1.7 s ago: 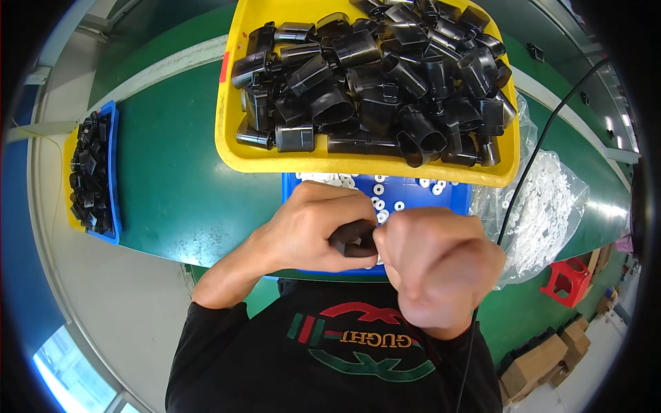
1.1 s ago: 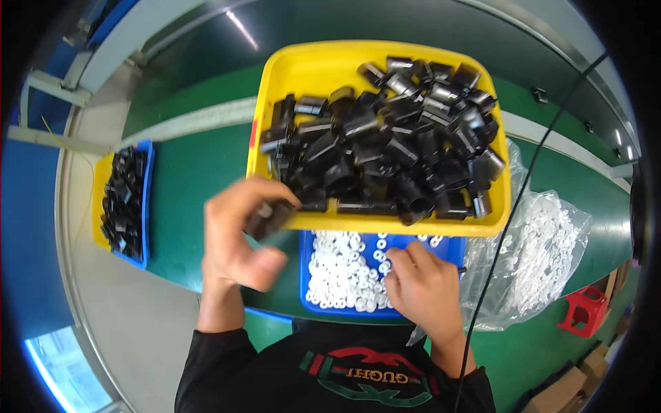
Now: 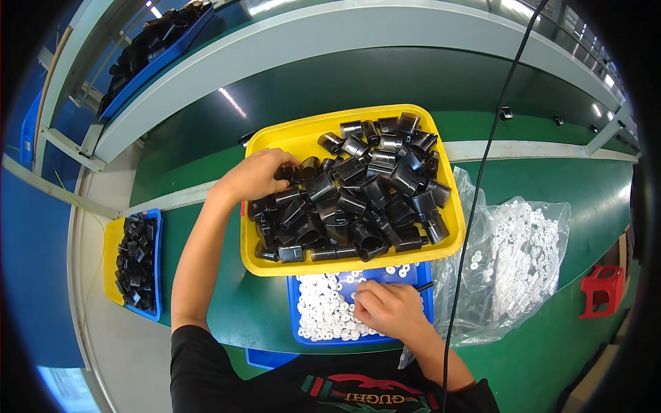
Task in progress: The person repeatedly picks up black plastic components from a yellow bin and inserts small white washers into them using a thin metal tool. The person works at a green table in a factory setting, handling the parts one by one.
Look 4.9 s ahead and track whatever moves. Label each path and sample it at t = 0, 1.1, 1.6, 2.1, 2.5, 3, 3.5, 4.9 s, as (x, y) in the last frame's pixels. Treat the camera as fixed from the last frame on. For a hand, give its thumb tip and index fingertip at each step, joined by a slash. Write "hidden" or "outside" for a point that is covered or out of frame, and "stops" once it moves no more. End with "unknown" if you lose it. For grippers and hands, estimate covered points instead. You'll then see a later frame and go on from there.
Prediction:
black plastic shell: (285, 172) (352, 301) (357, 315) (362, 307) (359, 313) (359, 316) (347, 356) (346, 323)
thin black rod tool: (423, 287) (383, 311) (374, 312) (366, 313) (373, 325) (377, 308) (381, 292) hidden
left hand: (285, 186)/(295, 165) (323, 307)/(330, 278) (326, 317)/(332, 291) (332, 315)/(330, 286) (302, 291)/(303, 287) (289, 283)/(316, 282) (328, 335)/(359, 294) (352, 328)/(347, 310)
right hand: (363, 300)/(367, 301) (355, 314)/(365, 295) (335, 322)/(339, 295) (336, 317)/(343, 282) (350, 313)/(342, 279) (356, 312)/(341, 282) (354, 337)/(328, 318) (331, 355)/(355, 348)

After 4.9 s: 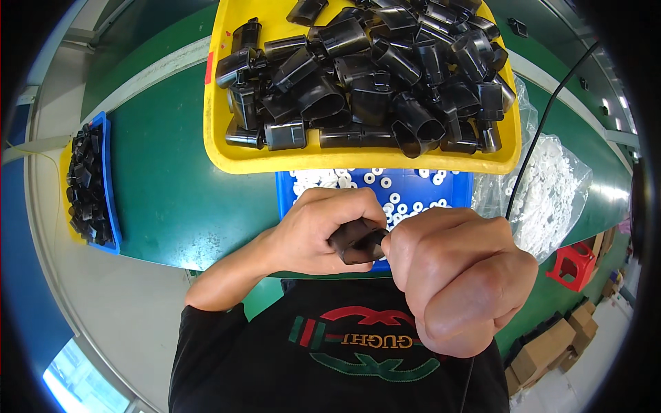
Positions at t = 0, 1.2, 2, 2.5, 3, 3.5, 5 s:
black plastic shell: (357, 242) (352, 237) (289, 208) (200, 4) outside hidden hidden
black plastic shell: (246, 36) (246, 36) (246, 36) (246, 36) (246, 36) (262, 24) (359, 228)
thin black rod tool: hidden hidden hidden (461, 205) (457, 204) (464, 207) (432, 264)
left hand: (375, 256)/(373, 230) (367, 254)/(372, 224) (312, 233)/(315, 186) (211, 6)/outside (224, 4)/outside (264, 40)/(257, 15) (357, 248)/(353, 210)
right hand: (386, 337)/(430, 328) (385, 299)/(427, 307) (420, 219)/(417, 209) (392, 199)/(388, 177) (385, 200)/(385, 183) (392, 202)/(394, 195) (367, 246)/(375, 204)

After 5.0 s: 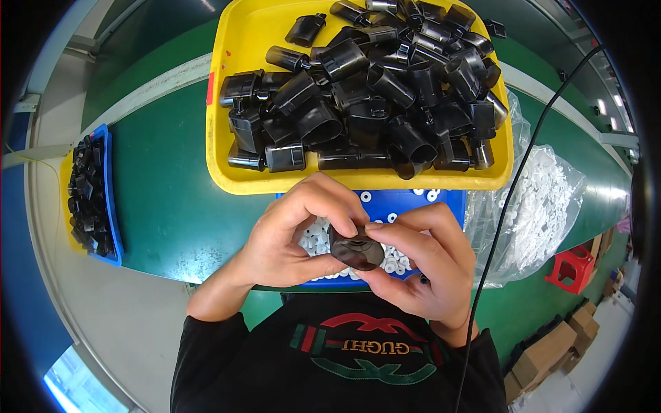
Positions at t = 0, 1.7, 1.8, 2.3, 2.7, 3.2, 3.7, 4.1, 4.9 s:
black plastic shell: (356, 248) (344, 254) (344, 256) (300, 237) (210, 156) (204, 22) outside hidden hidden
black plastic shell: hidden hidden hidden hidden hidden hidden hidden (339, 37) (340, 228)
thin black rod tool: (424, 279) hidden hidden hidden hidden (433, 224) (430, 227) (431, 225) (449, 299)
left hand: (355, 265)/(350, 231) (363, 270)/(369, 245) (363, 270)/(369, 246) (318, 246)/(313, 221) (234, 179)/(200, 125) (207, 29)/(197, 14) (378, 60)/(393, 37) (337, 46)/(347, 15) (337, 261)/(332, 212)
right hand: (364, 263)/(371, 226) (377, 313)/(404, 308) (377, 302)/(407, 306) (415, 255)/(424, 261) (377, 224)/(371, 200) (368, 216)/(365, 202) (362, 221)/(362, 207) (364, 225)/(364, 217) (384, 285)/(387, 270)

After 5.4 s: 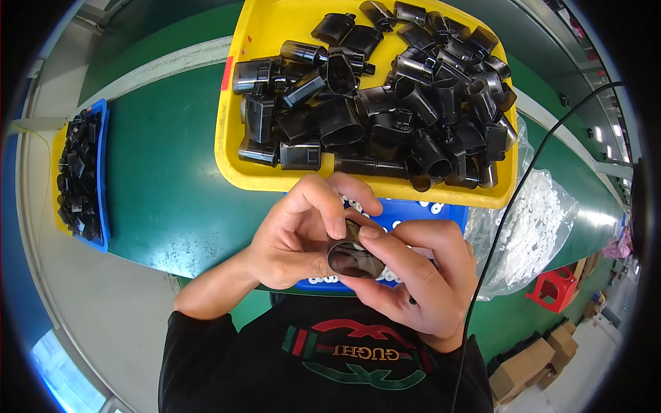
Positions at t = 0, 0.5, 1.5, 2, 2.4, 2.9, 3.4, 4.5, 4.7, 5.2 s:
black plastic shell: (356, 253) (379, 245) (381, 264) (353, 300) (353, 263) (352, 258) (348, 264) (335, 261) (342, 257) (228, 156)
thin black rod tool: (413, 299) (426, 287) (435, 299) (437, 298) (440, 296) hidden hidden (466, 307) (459, 302) (458, 254)
left hand: (341, 275)/(334, 233) (315, 218)/(310, 204) (341, 234)/(359, 221) (321, 321)/(381, 260) (364, 282)/(375, 254) (357, 273)/(373, 243) (357, 289)/(372, 249) (351, 283)/(356, 245) (355, 276)/(359, 245) (225, 187)/(223, 122)
right hand: (350, 269)/(367, 227) (381, 262)/(387, 231) (384, 279)/(390, 249) (379, 309)/(369, 287) (525, 363)/(518, 353) (402, 335)/(429, 337) (395, 334)/(422, 331) (377, 325)/(406, 325) (382, 313)/(407, 315) (432, 251)/(430, 251)

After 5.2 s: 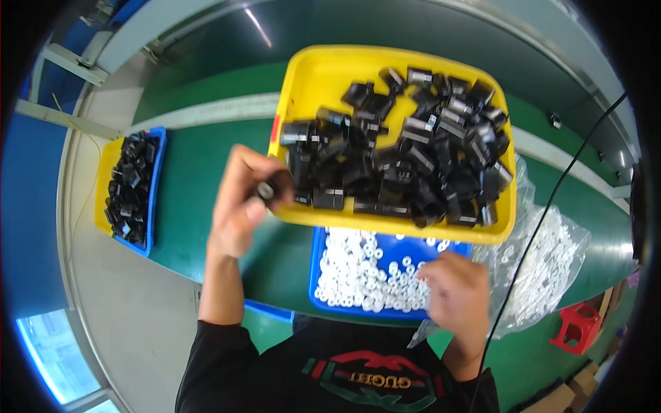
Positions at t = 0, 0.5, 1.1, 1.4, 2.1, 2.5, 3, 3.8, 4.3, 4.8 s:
black plastic shell: (274, 190) (266, 55) (333, 25) (333, 25) (333, 25) hidden hidden hidden hidden hidden
black plastic shell: hidden hidden hidden hidden (399, 90) (399, 113) (380, 268) (392, 275) (360, 278) (372, 283)
thin black rod tool: (453, 281) (461, 268) (452, 265) (456, 267) (462, 266) (461, 265) (428, 322) (426, 307) (433, 267) hidden
small white washer: hidden hidden hidden hidden hidden (396, 241) (397, 304) (376, 285) (366, 275) hidden
left hand: (268, 213)/(268, 169) (272, 65)/(263, 51) (381, 90)/(388, 72) (380, 85)/(387, 64) (402, 111)/(399, 87) (389, 115)/(394, 83) (353, 287)/(367, 255) (371, 296)/(382, 264) (377, 292)/(388, 278) (383, 298)/(386, 280)
right hand: (432, 280)/(428, 278) (397, 251)/(402, 232) (395, 258)/(399, 250) (396, 255)/(401, 251) (397, 257)/(400, 250) (397, 260)/(398, 251) (377, 306)/(395, 295) (377, 299)/(397, 262) (444, 340)/(462, 333) (387, 338)/(420, 334)

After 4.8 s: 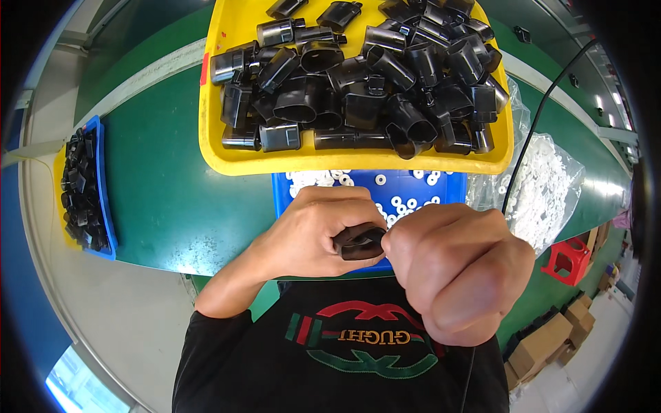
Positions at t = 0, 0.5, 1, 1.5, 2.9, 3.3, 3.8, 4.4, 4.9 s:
black plastic shell: (359, 242) (354, 251) (348, 261) (304, 364) outside outside outside stops
black plastic shell: hidden hidden hidden hidden hidden hidden outside outside (449, 176)
thin black rod tool: hidden hidden hidden hidden (436, 210) (437, 210) (444, 206) (454, 205) (462, 204)
left hand: (375, 254)/(376, 232) (379, 265)/(374, 235) (362, 254)/(359, 226) (331, 311)/(304, 305) outside outside (437, 69)/(453, 38) (431, 2)/outside (421, 224)/(427, 125)
right hand: (396, 330)/(438, 317) (370, 337)/(422, 313) (406, 319)/(431, 322) (423, 237)/(414, 242) (373, 224)/(374, 217) (375, 225)/(369, 209) (376, 217)/(373, 204) (378, 215)/(376, 201) (386, 218)/(389, 207)

